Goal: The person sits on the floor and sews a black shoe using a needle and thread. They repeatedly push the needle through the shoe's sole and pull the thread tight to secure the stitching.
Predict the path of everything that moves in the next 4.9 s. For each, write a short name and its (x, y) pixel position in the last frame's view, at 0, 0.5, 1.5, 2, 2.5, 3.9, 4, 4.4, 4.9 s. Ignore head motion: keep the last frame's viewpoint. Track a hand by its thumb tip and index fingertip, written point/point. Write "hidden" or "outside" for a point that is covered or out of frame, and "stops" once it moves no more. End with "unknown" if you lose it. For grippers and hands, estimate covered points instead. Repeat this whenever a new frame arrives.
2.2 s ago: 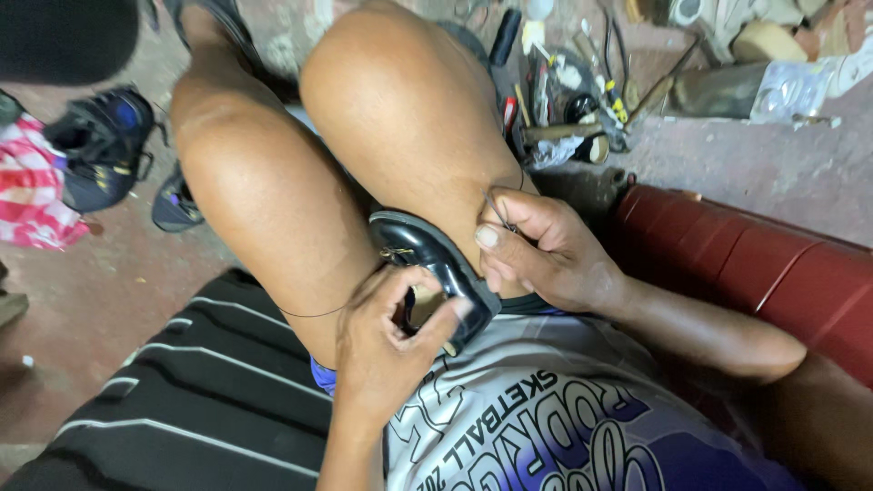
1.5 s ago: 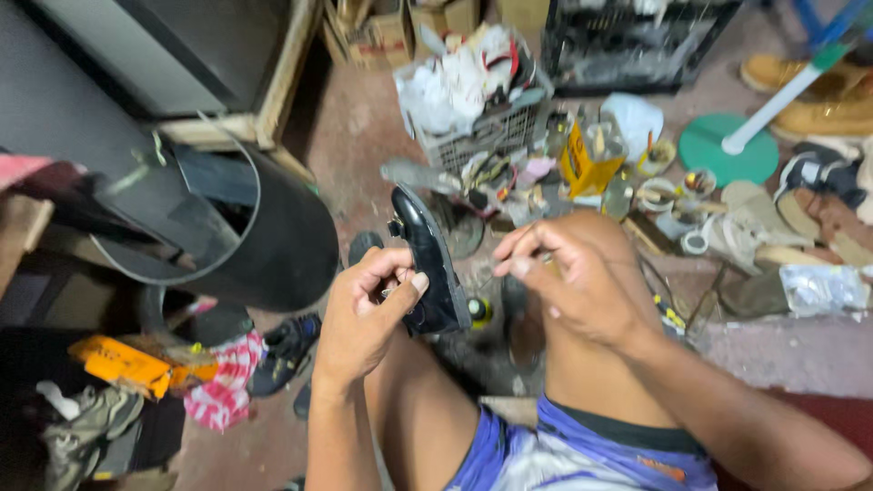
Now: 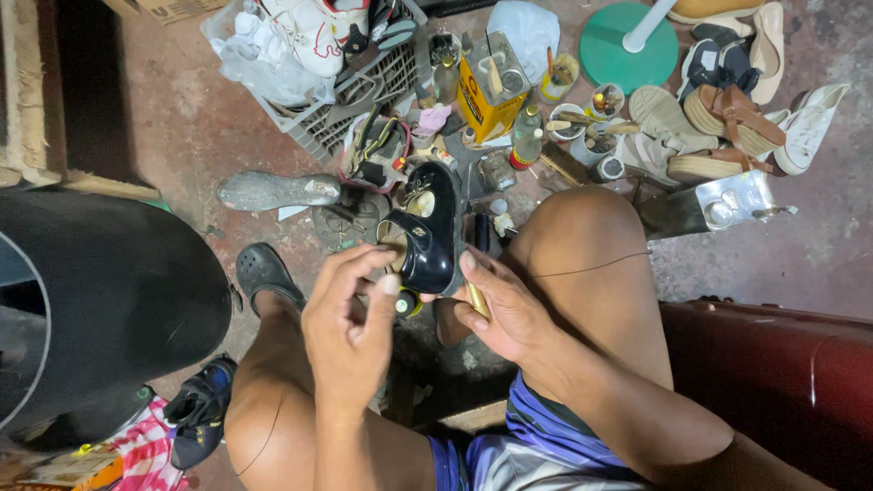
sewing awl with wooden handle: (476, 296) (476, 301) (470, 274) stops
left hand: (390, 279)/(386, 261) (408, 280)/(409, 278) (422, 295)/(408, 281) (418, 299)/(406, 286) (418, 301)/(403, 283) (413, 294)/(395, 298) (412, 294)/(394, 299) (415, 292)/(400, 283) (416, 290)/(402, 276)
right hand: (469, 259)/(440, 257) (452, 273)/(433, 249) (439, 293)/(435, 244) (440, 293)/(435, 249) (439, 299)/(430, 251) (433, 295)/(431, 236) (434, 295)/(431, 237) (434, 302)/(427, 243) (441, 305)/(426, 257)

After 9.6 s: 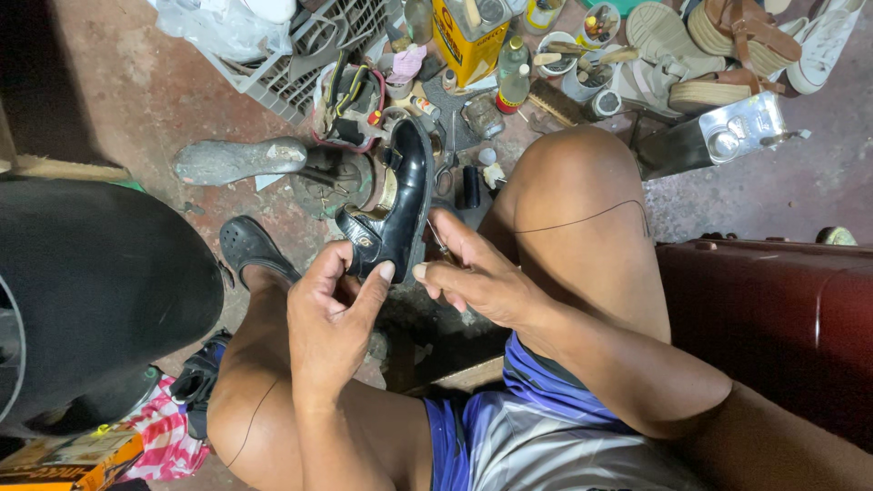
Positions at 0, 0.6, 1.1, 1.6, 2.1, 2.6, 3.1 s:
right hand: (417, 276)/(402, 228) (416, 274)/(403, 229) (418, 256)/(404, 224) (412, 281)/(402, 228) (409, 291)/(405, 230) (409, 273)/(404, 234) (411, 282)/(401, 223)

